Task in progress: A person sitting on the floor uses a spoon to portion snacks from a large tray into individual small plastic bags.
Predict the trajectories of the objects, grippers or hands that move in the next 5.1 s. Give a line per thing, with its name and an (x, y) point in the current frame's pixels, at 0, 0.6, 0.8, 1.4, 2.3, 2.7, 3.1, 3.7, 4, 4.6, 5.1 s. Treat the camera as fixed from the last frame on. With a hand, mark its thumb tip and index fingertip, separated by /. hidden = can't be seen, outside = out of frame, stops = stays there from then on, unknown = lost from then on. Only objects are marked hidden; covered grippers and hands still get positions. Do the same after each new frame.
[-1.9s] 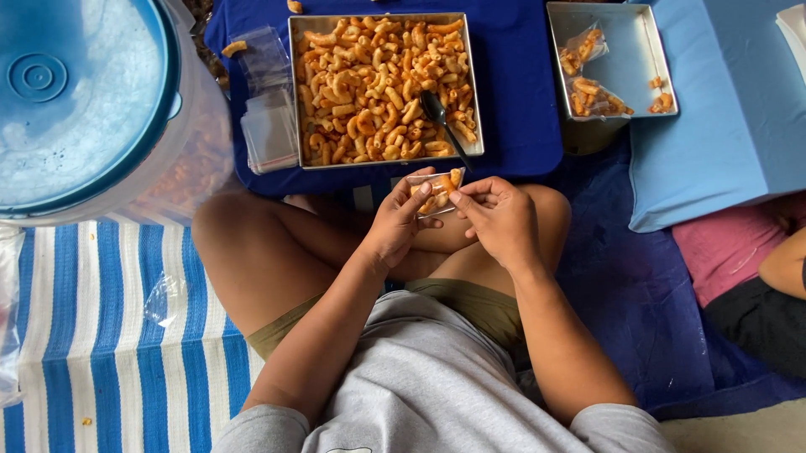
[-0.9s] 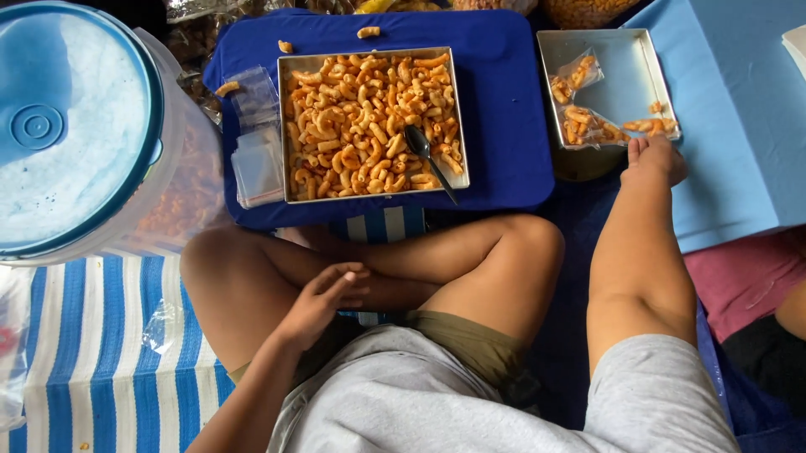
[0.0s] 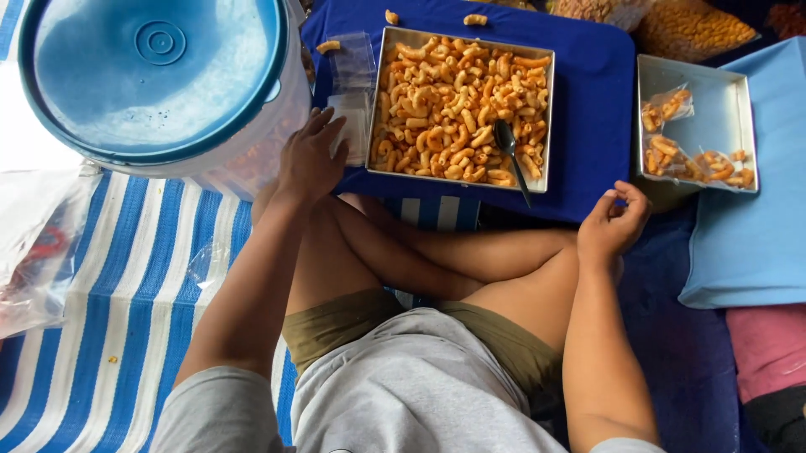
small clear plastic bag: hidden hidden hidden (416, 220) (428, 219) (426, 222) (435, 231) (444, 250) (421, 255) (435, 257) (440, 253)
left hand: (345, 139)/(343, 117) (360, 134)/(349, 107) (352, 124)/(350, 104) (398, 190)/(397, 159) (441, 214)/(440, 224) (428, 205)/(422, 245) (424, 218)/(439, 237) (450, 240)/(453, 236) (447, 242)/(433, 240) (459, 248)/(446, 241) (452, 255)/(449, 245)
right hand: (616, 190)/(620, 183) (592, 192)/(592, 187) (593, 194)/(592, 189) (417, 227)/(415, 207) (455, 219)/(444, 244) (440, 233)/(437, 235) (455, 227)/(454, 216) (453, 241)/(451, 227) (453, 247)/(447, 237) (446, 253)/(444, 254) (463, 247)/(459, 247)

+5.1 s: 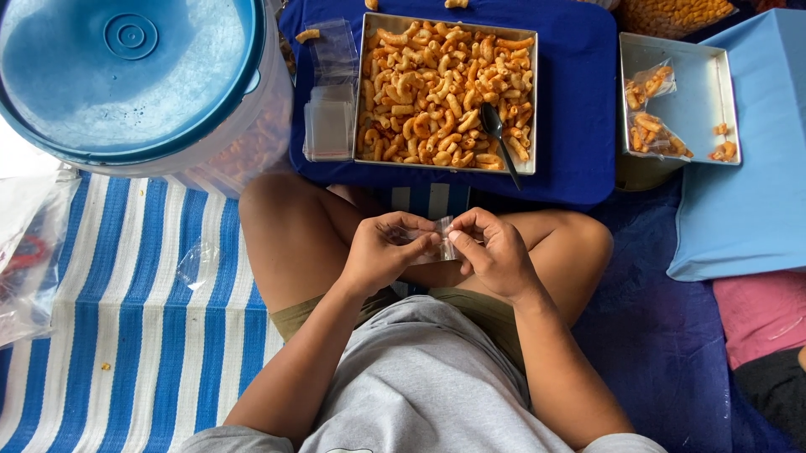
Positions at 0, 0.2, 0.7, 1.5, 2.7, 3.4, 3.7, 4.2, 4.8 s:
small clear plastic bag: (432, 240) (433, 235) (436, 228) (433, 225) (431, 222) (427, 224) (432, 229) (437, 216) (440, 229)
left hand: (444, 242)/(441, 232) (438, 230)/(435, 223) (436, 204)/(436, 215) (420, 193)/(430, 211) (447, 211)/(435, 212) (446, 214)/(429, 206) (436, 219)/(442, 187) (444, 218)/(450, 194) (435, 207)/(425, 198)
right hand: (454, 234)/(451, 234) (452, 231)/(449, 225) (451, 217)/(450, 213) (454, 217)/(452, 213) (464, 206)/(460, 206) (459, 209)/(455, 208) (458, 213)/(454, 210) (441, 232)/(445, 222) (437, 239)/(426, 232)

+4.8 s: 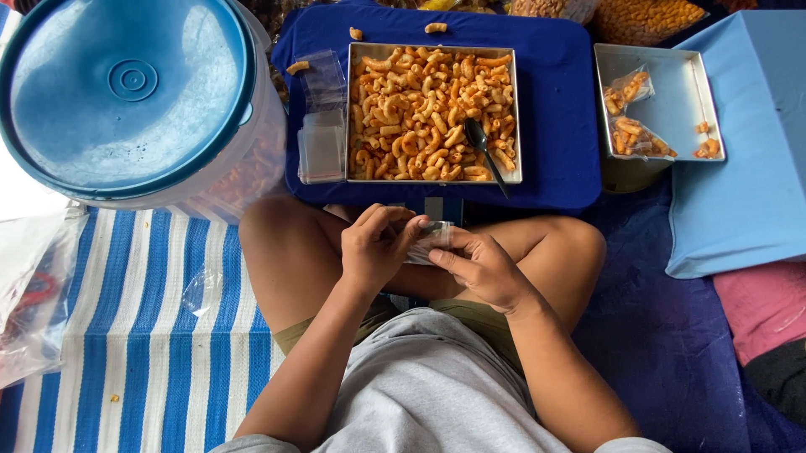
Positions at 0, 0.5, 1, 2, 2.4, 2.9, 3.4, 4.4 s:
small clear plastic bag: (429, 239) (436, 213) (400, 202) (410, 198) (414, 197) (426, 187) (422, 200) (352, 219)
left hand: (423, 218)/(413, 211) (374, 181)/(378, 168) (370, 178)/(396, 148) (399, 192)/(415, 163) (384, 179)/(405, 160) (405, 190)/(419, 162) (417, 186)/(416, 152) (327, 185)/(341, 177)
right hand: (427, 250)/(416, 243) (440, 233)/(429, 207) (413, 247)/(395, 219) (416, 245)/(403, 206) (416, 249)/(397, 208) (425, 241)/(415, 195) (414, 248)/(405, 206) (499, 189)/(508, 175)

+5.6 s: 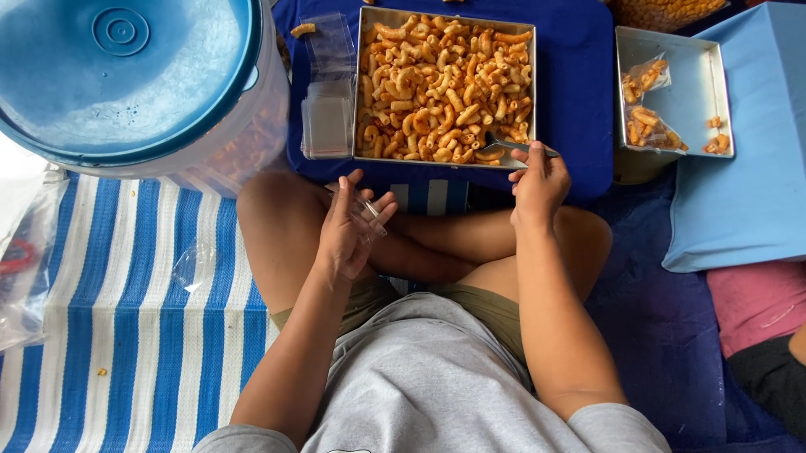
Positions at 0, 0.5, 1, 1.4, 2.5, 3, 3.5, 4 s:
small clear plastic bag: (364, 218) (374, 170) (419, 133) (421, 126) (415, 140) (384, 141) stops
metal spoon: (509, 145) (526, 137) (518, 134) (484, 153) (457, 149) (499, 156) (479, 138) (483, 137)
left hand: (343, 177)/(360, 172) (340, 130)/(364, 123) (389, 97)/(402, 90) (387, 103)/(406, 84) (393, 121)/(408, 104) (358, 127)/(367, 114) (367, 123)/(374, 107) (359, 123)/(366, 111)
right hand: (536, 145)/(529, 145) (561, 140)/(552, 140) (557, 134)/(547, 134) (518, 149)/(511, 150) (494, 164)/(486, 155) (533, 159)/(525, 160) (517, 147)/(507, 144) (525, 144)/(517, 142)

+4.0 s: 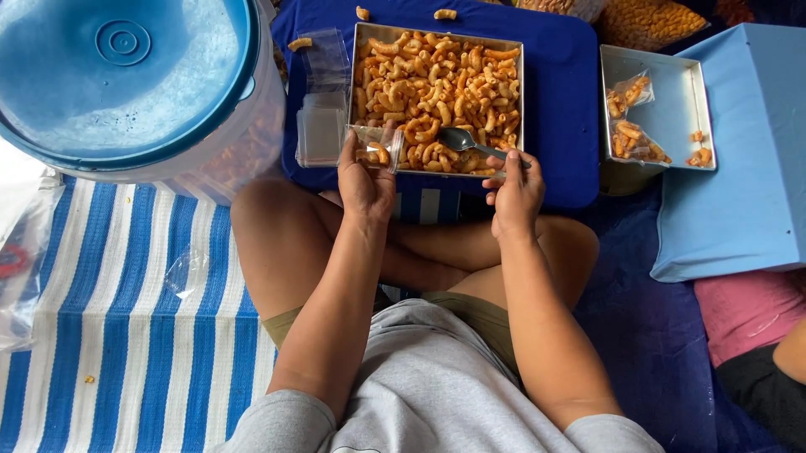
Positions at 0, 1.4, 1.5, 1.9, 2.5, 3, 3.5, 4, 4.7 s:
small clear plastic bag: (375, 147) (393, 156) (396, 158) (400, 153) (422, 156) (434, 160) stops
metal spoon: (474, 146) (464, 146) (460, 149) (449, 148) (466, 139) (469, 143) (472, 150) (487, 147) (473, 162)
left hand: (352, 131)/(360, 119) (362, 149)/(375, 132) (366, 151)/(378, 132) (376, 154)/(392, 138) (410, 153)/(406, 138) (432, 149)/(420, 147) (422, 144)/(417, 139) (424, 149)/(420, 144) (429, 147)/(424, 138)
right hand: (513, 153)/(507, 151) (509, 154)/(503, 153) (504, 155)/(497, 153) (492, 155)/(483, 152) (509, 152)/(502, 146) (508, 158)/(502, 151) (510, 170)/(506, 162) (520, 179)/(514, 168) (510, 192)/(502, 184)

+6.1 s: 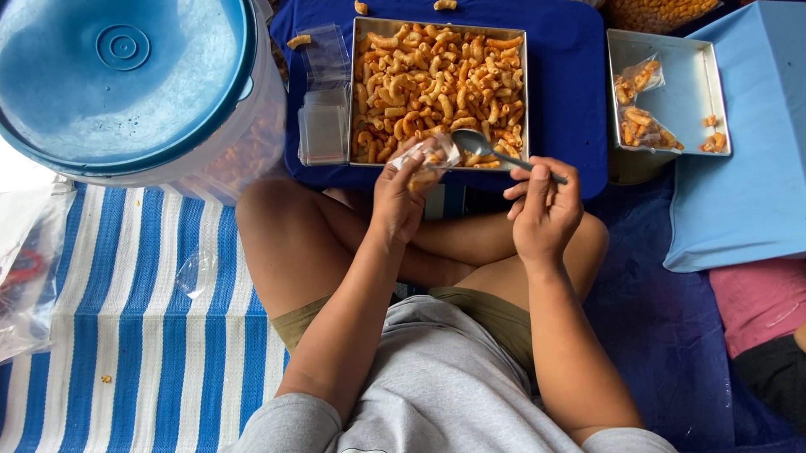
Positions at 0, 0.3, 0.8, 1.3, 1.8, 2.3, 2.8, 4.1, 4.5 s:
small clear plastic bag: (427, 162) (388, 152) (393, 153) (415, 152) (415, 151) (374, 150) (380, 150) (390, 156) (395, 156)
metal spoon: (495, 154) (499, 152) (483, 146) (494, 127) (463, 142) (488, 146) (479, 154) (486, 151) (491, 156)
left hand: (420, 154)/(417, 138) (380, 147)/(378, 133) (370, 143)/(376, 132) (385, 143)/(398, 131) (388, 143)/(405, 127) (347, 143)/(362, 127) (351, 144)/(364, 128) (362, 146)/(374, 134) (370, 146)/(381, 134)
right hand: (543, 167)/(531, 163) (536, 152)/(529, 152) (519, 150)/(512, 150) (542, 138)/(533, 136) (497, 162)/(491, 154) (529, 145)/(518, 146) (514, 154)/(504, 153) (518, 147)/(510, 151) (534, 148)/(523, 153)

